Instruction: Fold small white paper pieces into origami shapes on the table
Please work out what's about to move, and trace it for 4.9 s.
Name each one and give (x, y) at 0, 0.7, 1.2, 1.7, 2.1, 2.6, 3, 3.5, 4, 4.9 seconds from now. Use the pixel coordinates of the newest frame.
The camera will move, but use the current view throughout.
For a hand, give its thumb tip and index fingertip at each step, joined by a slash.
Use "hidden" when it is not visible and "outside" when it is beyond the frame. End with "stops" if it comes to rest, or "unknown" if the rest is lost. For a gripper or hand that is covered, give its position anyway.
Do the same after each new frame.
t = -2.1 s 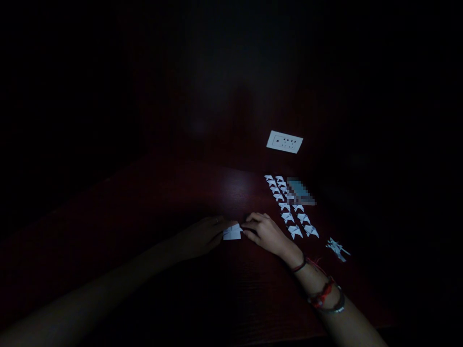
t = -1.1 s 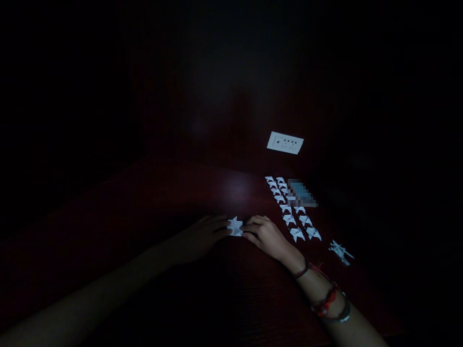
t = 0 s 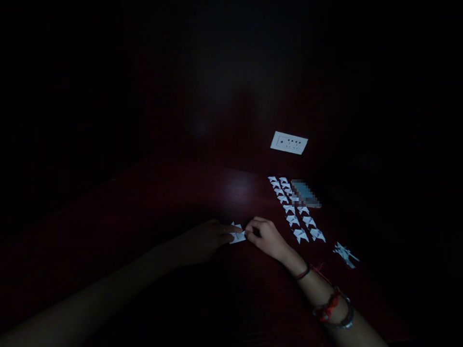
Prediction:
left hand: (220, 243)/(239, 241) (220, 243)/(239, 239) (223, 242)/(241, 238) (219, 242)/(242, 236) (222, 241)/(245, 236) (225, 239)/(243, 234) (225, 240)/(244, 235) (224, 241)/(244, 232) (226, 242)/(246, 236) (226, 242)/(247, 236)
right hand: (250, 233)/(248, 236) (249, 237)/(244, 236) (243, 240)/(241, 237) (247, 234)/(242, 234) (249, 232)/(245, 233) stops

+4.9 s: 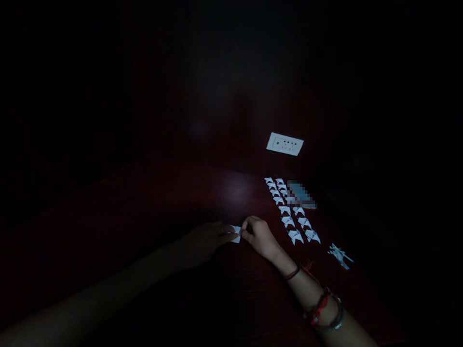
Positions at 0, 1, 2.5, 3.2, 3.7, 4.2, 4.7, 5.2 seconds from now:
right hand: (244, 232)/(242, 232) (247, 236)/(239, 237) (247, 243)/(240, 238) stops

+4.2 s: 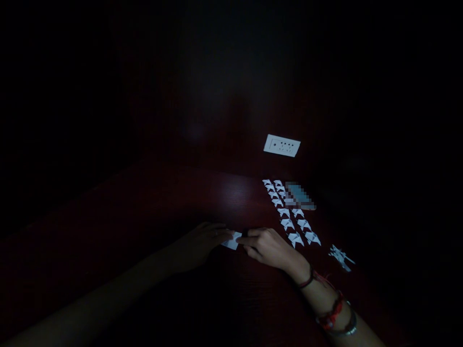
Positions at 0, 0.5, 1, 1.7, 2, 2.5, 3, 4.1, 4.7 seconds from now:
left hand: (211, 246)/(235, 237) (213, 244)/(234, 239) (213, 244)/(234, 239) (212, 244)/(234, 240) (211, 243)/(234, 241) (211, 244)/(235, 241) (210, 246)/(233, 245) stops
right hand: (247, 248)/(241, 245) (246, 247)/(239, 243) (246, 247)/(238, 243) (250, 241)/(242, 236) (250, 244)/(241, 240) (249, 243)/(236, 236) (249, 246)/(238, 246) (247, 250)/(233, 248) (252, 250)/(243, 252)

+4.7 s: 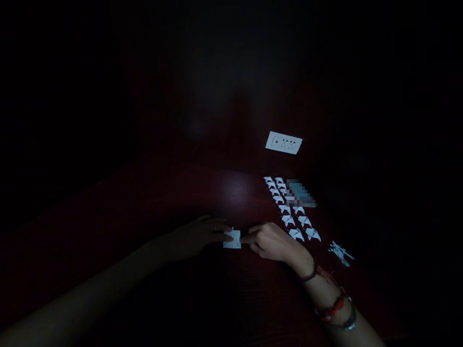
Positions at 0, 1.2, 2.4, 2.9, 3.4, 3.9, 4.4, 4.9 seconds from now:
right hand: (252, 243)/(244, 245) (249, 238)/(239, 236) (249, 242)/(234, 239) (250, 241)/(236, 239) (250, 238)/(241, 238) (250, 240)/(237, 238) stops

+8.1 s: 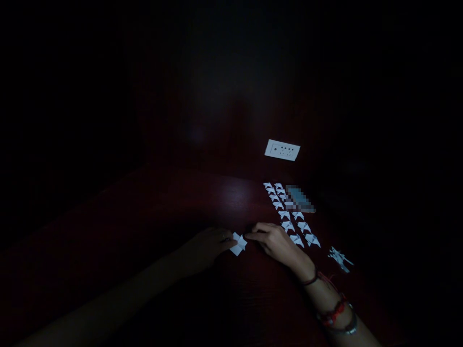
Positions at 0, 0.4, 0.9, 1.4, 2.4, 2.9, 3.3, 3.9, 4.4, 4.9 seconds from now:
left hand: (220, 249)/(239, 244) (222, 252)/(239, 246) (220, 253)/(238, 248) (225, 249)/(238, 237) (226, 259)/(241, 243) (227, 266)/(242, 249) (228, 263)/(240, 250) (230, 259)/(241, 251) (229, 256)/(242, 248) (232, 265)/(242, 247)
right hand: (258, 239)/(245, 239) (254, 247)/(239, 246) (255, 242)/(246, 240) (245, 250)/(242, 241) (247, 249)/(241, 245) (248, 240)/(244, 243) (247, 243)/(244, 245) (247, 242)/(245, 243) stops

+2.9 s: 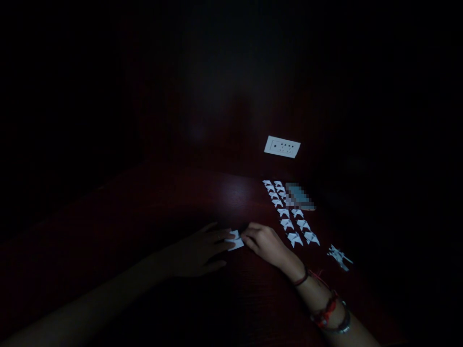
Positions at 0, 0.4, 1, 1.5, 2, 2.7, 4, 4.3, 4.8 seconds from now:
left hand: (224, 265)/(239, 247) (225, 261)/(238, 248) (227, 257)/(239, 250) (226, 254)/(239, 246) (229, 263)/(239, 245) (229, 264)/(240, 247) (224, 248)/(238, 244) stops
right hand: (246, 238)/(242, 242) (245, 241)/(241, 243) (245, 240)/(243, 242) (245, 239)/(243, 241) (245, 239)/(243, 239) (252, 245)/(238, 244) (251, 244)/(236, 244) (252, 236)/(244, 230) (245, 238)/(245, 241)

